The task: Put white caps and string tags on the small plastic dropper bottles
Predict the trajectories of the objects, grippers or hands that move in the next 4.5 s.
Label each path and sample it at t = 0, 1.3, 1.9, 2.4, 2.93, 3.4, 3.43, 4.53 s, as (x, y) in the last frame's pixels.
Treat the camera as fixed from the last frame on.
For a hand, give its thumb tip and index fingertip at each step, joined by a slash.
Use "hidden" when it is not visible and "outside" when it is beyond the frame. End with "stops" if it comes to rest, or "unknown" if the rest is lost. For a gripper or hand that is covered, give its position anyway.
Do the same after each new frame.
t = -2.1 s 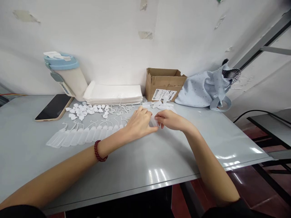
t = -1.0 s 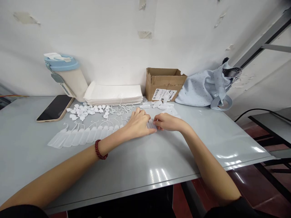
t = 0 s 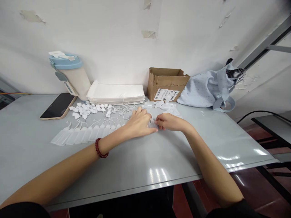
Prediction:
translucent dropper bottle: hidden hidden hidden hidden hidden (160, 107) (159, 107) (153, 103)
left hand: (158, 130)/(152, 121) (151, 109)/(146, 109) (151, 109)/(145, 108) (150, 109)/(145, 107) (150, 108)/(145, 106) (110, 101)/(113, 104) (108, 103)/(111, 105) (114, 110)/(113, 110)
right hand: (156, 123)/(159, 128) (159, 132)/(154, 120) (156, 133)/(151, 121) (155, 133)/(151, 121) (156, 135)/(151, 120) (158, 108)/(156, 105) (157, 109)/(154, 106) (155, 106)/(154, 102)

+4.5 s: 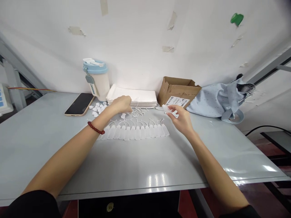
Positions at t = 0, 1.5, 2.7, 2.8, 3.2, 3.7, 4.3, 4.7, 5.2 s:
translucent dropper bottle: (166, 110) (159, 115) (164, 114) (164, 114) (169, 120) (171, 124) (170, 128) stops
white dropper tip with string: (131, 109) (155, 109) (163, 102) (163, 102) (170, 111) (172, 116) hidden hidden hidden
left hand: (129, 112)/(128, 112) (158, 110)/(156, 113) (167, 123)/(167, 109) (166, 120)/(167, 110) (170, 125)/(171, 120) (173, 130)/(173, 123) (174, 133)/(168, 127) (173, 133)/(167, 127) (174, 135)/(166, 128)
right hand: (168, 112)/(167, 109) (160, 119)/(160, 108) (166, 116)/(163, 110) (167, 116)/(164, 110) (170, 116)/(168, 116) (173, 122)/(173, 124) (173, 125)/(172, 128) (173, 127)/(171, 130) (172, 128)/(172, 131)

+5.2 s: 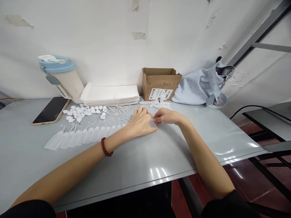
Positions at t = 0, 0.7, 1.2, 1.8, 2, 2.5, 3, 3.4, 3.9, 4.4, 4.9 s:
translucent dropper bottle: hidden hidden hidden hidden hidden hidden hidden hidden hidden (159, 106) (152, 106)
white dropper tip with string: hidden hidden hidden hidden hidden hidden hidden (123, 109) (122, 106) (125, 100) (133, 105)
left hand: (157, 129)/(150, 122) (158, 130)/(150, 123) (145, 107)/(140, 108) (137, 98)/(135, 101) (137, 97)/(134, 100) (136, 97)/(134, 100) (127, 98)/(127, 101) (119, 111)/(123, 109) (118, 106)/(122, 107) (122, 101)/(122, 103) (128, 107)/(131, 109)
right hand: (156, 121)/(156, 125) (154, 120)/(155, 124) (157, 129)/(153, 119) (157, 132)/(151, 121) (157, 132)/(150, 121) (155, 134)/(150, 121) (156, 133)/(152, 118) (158, 107)/(161, 103) (167, 111)/(164, 109) (159, 106)/(155, 103) (158, 106)/(153, 105)

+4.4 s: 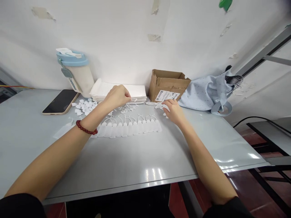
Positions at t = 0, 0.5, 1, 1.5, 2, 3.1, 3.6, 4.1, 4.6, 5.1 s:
translucent dropper bottle: (165, 108) (158, 107) (156, 107) (151, 107) (150, 108) (158, 109) (165, 115) (165, 122) (164, 124) (164, 125)
white dropper tip with string: (133, 99) (141, 105) (144, 104) (147, 103) (147, 104) (157, 97) (165, 105) (164, 112) hidden hidden
left hand: (130, 100)/(130, 101) (136, 106)/(138, 109) (138, 104)/(140, 107) (142, 104)/(143, 108) (145, 105)/(146, 109) (160, 115)/(160, 109) (168, 123)/(164, 116) (169, 129)/(163, 120) (167, 130)/(160, 121) (167, 132)/(160, 122)
right hand: (165, 108)/(161, 105) (164, 108)/(158, 107) (157, 109)/(153, 102) (154, 112)/(151, 104) (152, 112)/(149, 105) (156, 107)/(159, 106) (163, 115)/(168, 115) (169, 118)/(169, 124) (166, 120)/(167, 125) (165, 121)/(166, 125)

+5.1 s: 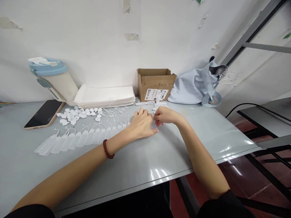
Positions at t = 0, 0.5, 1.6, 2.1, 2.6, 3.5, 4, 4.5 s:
translucent dropper bottle: hidden hidden hidden hidden (149, 102) (143, 100) (140, 104) (140, 104)
white dropper tip with string: hidden hidden hidden hidden hidden (119, 101) (135, 100) (138, 94)
left hand: (158, 130)/(151, 121) (159, 132)/(151, 122) (137, 102)/(125, 106) (118, 112)/(117, 114) (118, 109)/(119, 110) (115, 102)/(119, 103) (134, 102)/(136, 101) (137, 101)/(139, 101)
right hand: (156, 120)/(157, 124) (156, 120)/(157, 124) (156, 121)/(156, 125) (158, 117)/(158, 121) (148, 102)/(144, 101) (144, 100)/(143, 100) (141, 105)/(142, 103) (141, 106)/(142, 105)

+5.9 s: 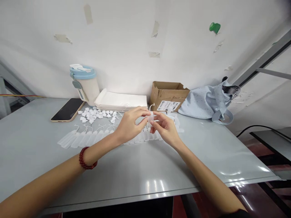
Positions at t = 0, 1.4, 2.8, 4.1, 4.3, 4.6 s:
translucent dropper bottle: (151, 119) (100, 160) (101, 158) stops
white dropper tip with string: (151, 108) (104, 145) stops
translucent dropper bottle: hidden hidden hidden (156, 109) (154, 111) (138, 125)
white dropper tip with string: hidden hidden hidden (119, 118) (119, 112) (120, 124)
left hand: (147, 117)/(152, 118) (97, 166)/(105, 153) (106, 121)/(106, 123) (117, 121)/(115, 125) (115, 114)/(115, 117) (116, 125)/(116, 127)
right hand: (150, 121)/(149, 113) (130, 144)/(126, 136) (168, 111)/(168, 108) (157, 110)/(154, 107) (154, 113)/(152, 109) (141, 129)/(137, 117)

